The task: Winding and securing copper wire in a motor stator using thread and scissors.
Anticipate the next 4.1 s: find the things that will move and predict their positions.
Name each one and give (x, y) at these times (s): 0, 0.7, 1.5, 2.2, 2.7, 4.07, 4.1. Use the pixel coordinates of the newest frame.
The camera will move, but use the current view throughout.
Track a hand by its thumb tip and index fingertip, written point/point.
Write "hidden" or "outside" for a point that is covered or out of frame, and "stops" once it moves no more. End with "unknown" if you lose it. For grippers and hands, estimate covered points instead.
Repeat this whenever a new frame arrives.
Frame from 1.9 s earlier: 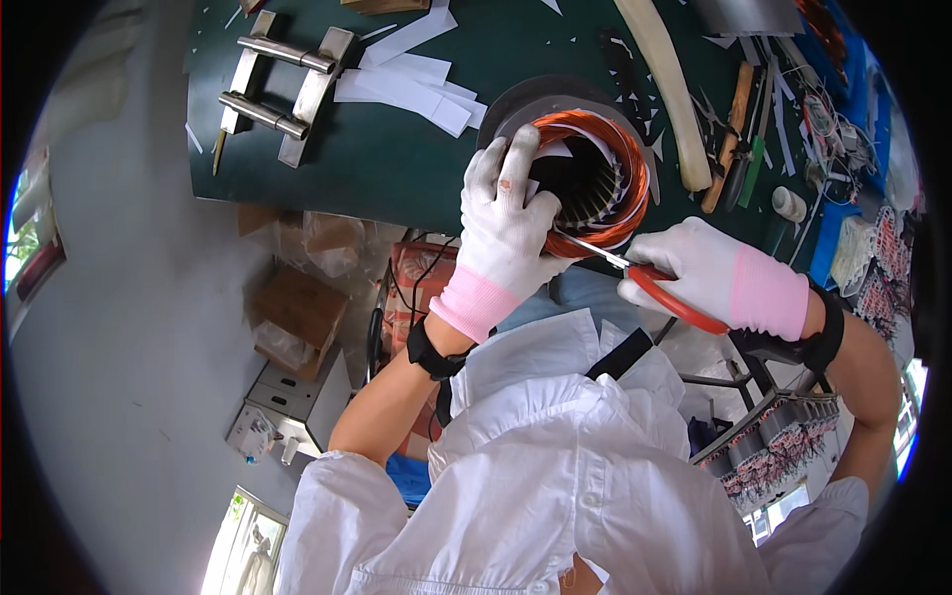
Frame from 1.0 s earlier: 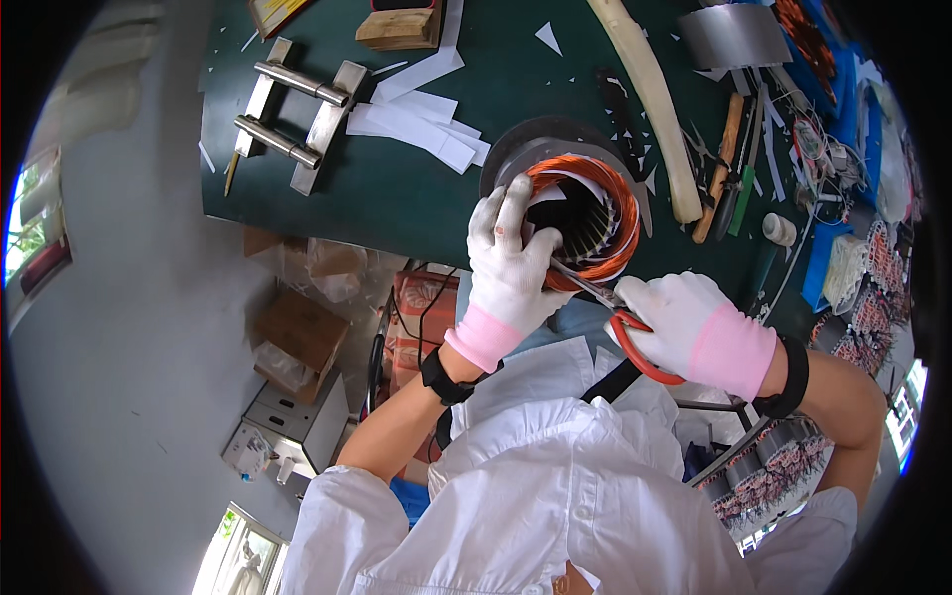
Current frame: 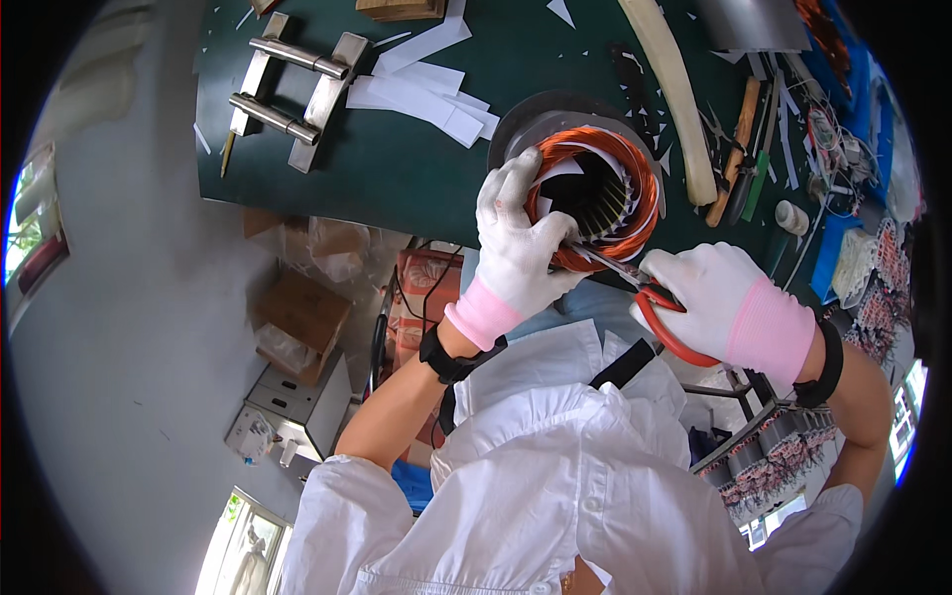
red-handled scissors: (650, 297) (650, 290) (700, 287) (639, 287) (615, 285) (649, 288) (643, 288)
left hand: (581, 262)/(565, 242) (577, 259)/(571, 233) (580, 280)/(508, 164) (608, 258)/(510, 171) (590, 255)/(499, 174) (615, 273)/(514, 182) (615, 272)/(514, 182)
right hand: (647, 305)/(665, 287) (632, 299)/(650, 288) (683, 306)/(686, 275) (622, 280)/(636, 322) (601, 251)/(582, 298) (630, 311)/(641, 311) (624, 301)/(633, 312)

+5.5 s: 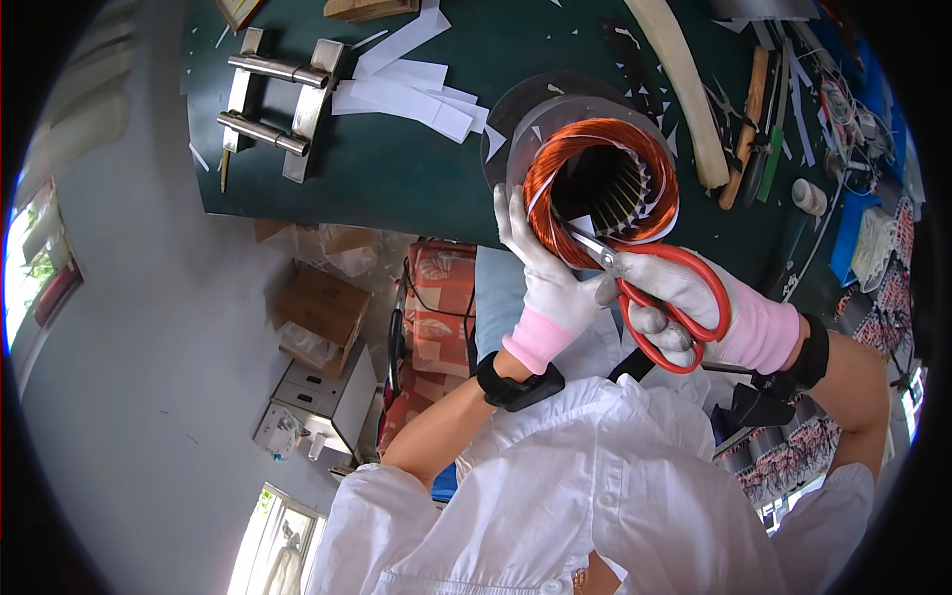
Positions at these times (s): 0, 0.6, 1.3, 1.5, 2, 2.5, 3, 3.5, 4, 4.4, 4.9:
red-handled scissors: (640, 286) (677, 318) (643, 322) (643, 326) (623, 306) (688, 281) (672, 311) (652, 315) (646, 316) stops
left hand: (622, 268)/(509, 190) (546, 228)/(570, 179) (591, 278)/(503, 165) (591, 273)/(504, 165) (596, 277)/(503, 177) (572, 281)/(497, 160) (621, 267)/(498, 186) (621, 271)/(498, 190) (609, 271)/(556, 232) (613, 272)/(551, 240) (621, 272)/(559, 227)
right hand: (622, 254)/(610, 301) (676, 333)/(676, 296) (635, 338)/(647, 306) (633, 340)/(648, 313) (614, 271)/(590, 315) (674, 305)/(671, 286) (672, 323)/(681, 295) (652, 327)/(669, 301) (663, 324)/(663, 286) (662, 318)/(663, 279) (634, 328)/(660, 316)

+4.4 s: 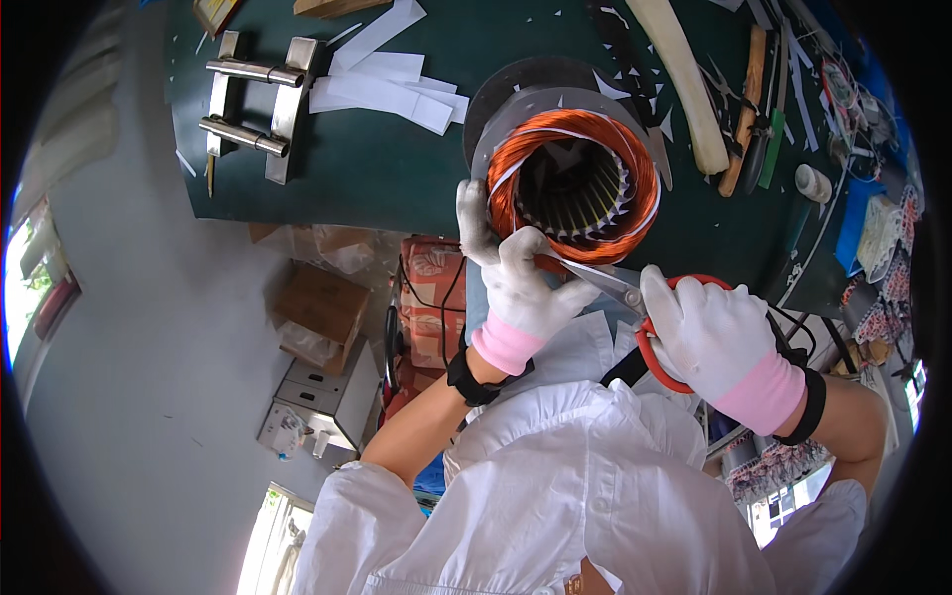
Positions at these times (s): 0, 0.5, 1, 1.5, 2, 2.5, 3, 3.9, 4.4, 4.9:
red-handled scissors: (637, 306) (637, 312) (614, 294) (745, 219) (766, 220) stops
left hand: (607, 266)/(538, 234) (615, 266)/(545, 221) (596, 272)/(522, 207) (549, 274)/(542, 248) (571, 280)/(554, 244) (561, 281)/(558, 252) (559, 278)/(566, 256) (570, 267)/(599, 253) (572, 262)/(601, 255) (588, 252)/(627, 240)
right hand: (659, 315)/(659, 274) (628, 327)/(656, 313) (597, 309)/(617, 316) (750, 236)/(767, 201) (610, 273)/(603, 255) (644, 275)/(643, 268) (625, 269)/(621, 253) (617, 240)/(643, 224) (616, 235)/(633, 218) (599, 169)/(603, 113)

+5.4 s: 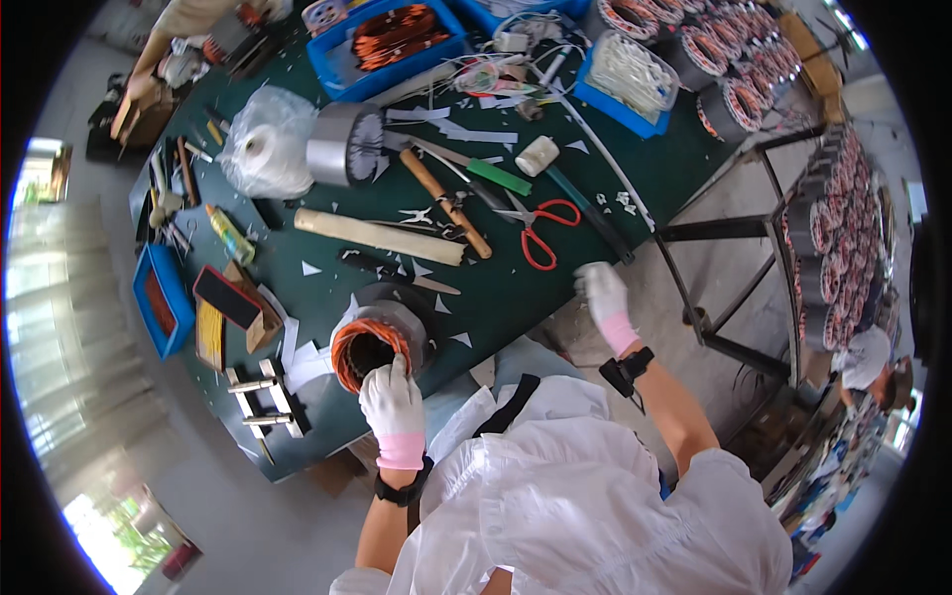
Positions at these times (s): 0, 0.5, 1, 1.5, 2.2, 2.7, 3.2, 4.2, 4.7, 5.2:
white binding thread: (617, 171) (617, 171) hidden hidden (581, 116) (371, 331) (333, 388) (378, 343) (260, 310) (153, 271)
green table mat: (476, 297) (476, 297) (530, 237) (489, 250) (350, 263) stops
left hand: (407, 380)/(402, 358) (546, 313)/(560, 276) (512, 293)/(517, 240) (536, 310)/(542, 264) (362, 415)/(356, 394) (391, 331)/(369, 315) (342, 356)/(344, 344) (410, 327)/(413, 322) (179, 518)/(174, 505) (217, 283)/(228, 258)
right hand: (590, 270)/(579, 275) (602, 307)/(594, 299) (568, 281)/(567, 289) (548, 312)/(547, 321) (536, 132)/(535, 122) (442, 308)/(404, 297) (413, 387)/(352, 343) (433, 291)/(364, 299) (344, 68)/(350, 62) (203, 175)/(240, 220)

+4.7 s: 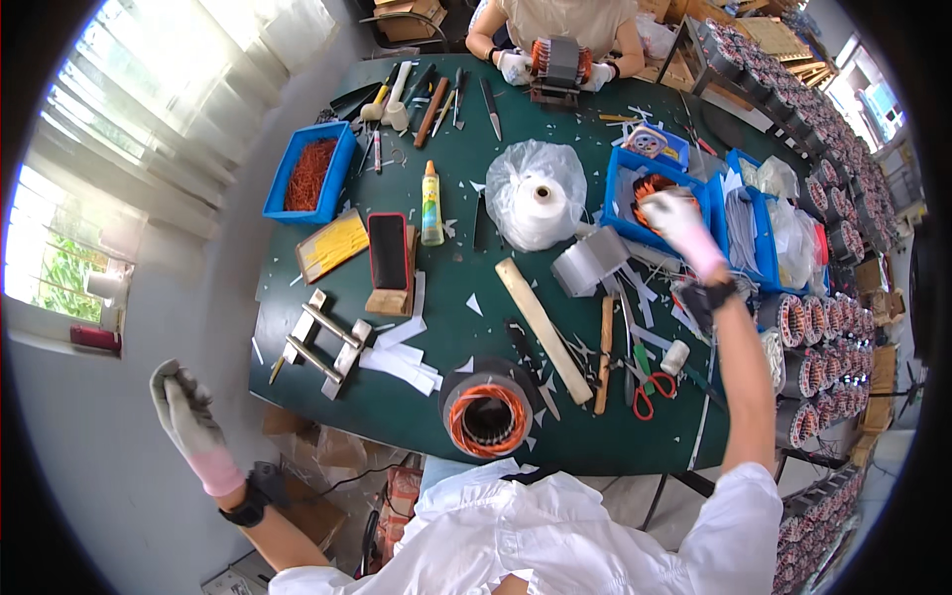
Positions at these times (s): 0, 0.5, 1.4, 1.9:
white binding thread: (554, 357) (531, 264) (330, 355) (321, 409)
left hand: (181, 375)/(184, 356) (476, 282)/(492, 270) (191, 467)/(203, 474) (204, 443)/(216, 449)
right hand: (641, 211)/(641, 205) (592, 237)/(572, 289) (737, 135)/(729, 123) (554, 155)/(550, 133)

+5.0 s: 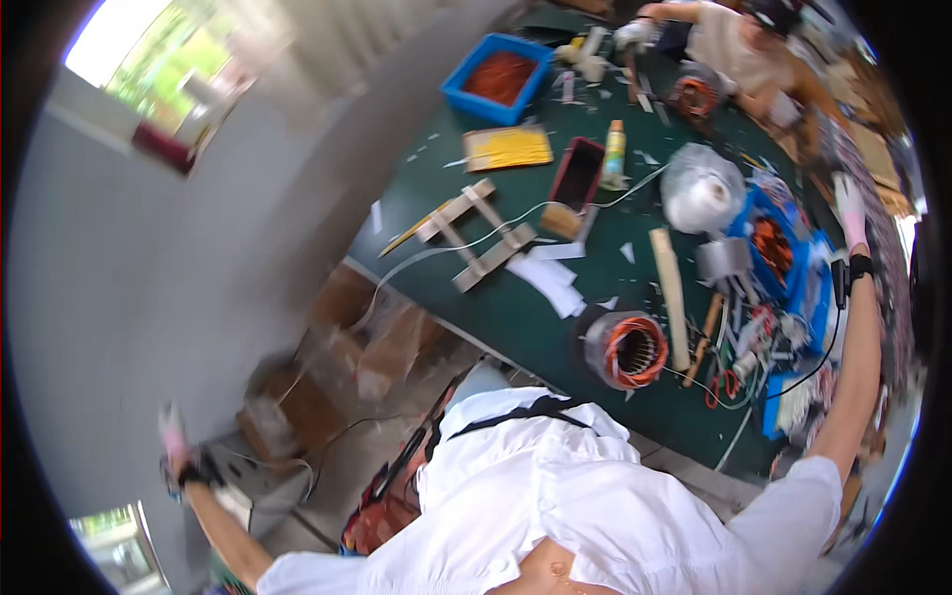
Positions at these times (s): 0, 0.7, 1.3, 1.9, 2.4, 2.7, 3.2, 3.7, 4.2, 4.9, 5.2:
red-handled scissors: (723, 381) (723, 381) (723, 381) (723, 381) (697, 368) (719, 364) (719, 393) (698, 403) (714, 394) stops
white binding thread: (431, 253) (435, 253) (407, 422) (661, 269) (630, 283) (648, 304) (678, 344) (613, 353) (531, 336) (571, 335) (620, 354)
left hand: (176, 398)/(170, 394) (165, 398)/(164, 397) (195, 346)/(189, 335) (644, 318)/(636, 317) (573, 274)/(572, 274) (626, 297)/(624, 297) (668, 345)/(674, 347) (590, 336)/(590, 331) (507, 207)/(504, 199) (524, 229)/(518, 225) (631, 332)/(637, 323)
right hand: (834, 184)/(834, 178) (791, 117)/(788, 104) (745, 194)/(738, 183) (636, 293)/(638, 273) (693, 375)/(704, 355) (711, 360)/(726, 349) (695, 388)/(667, 385) (690, 398)/(681, 400) (715, 384)/(716, 386) (839, 370)/(848, 379) (718, 368)/(715, 339)

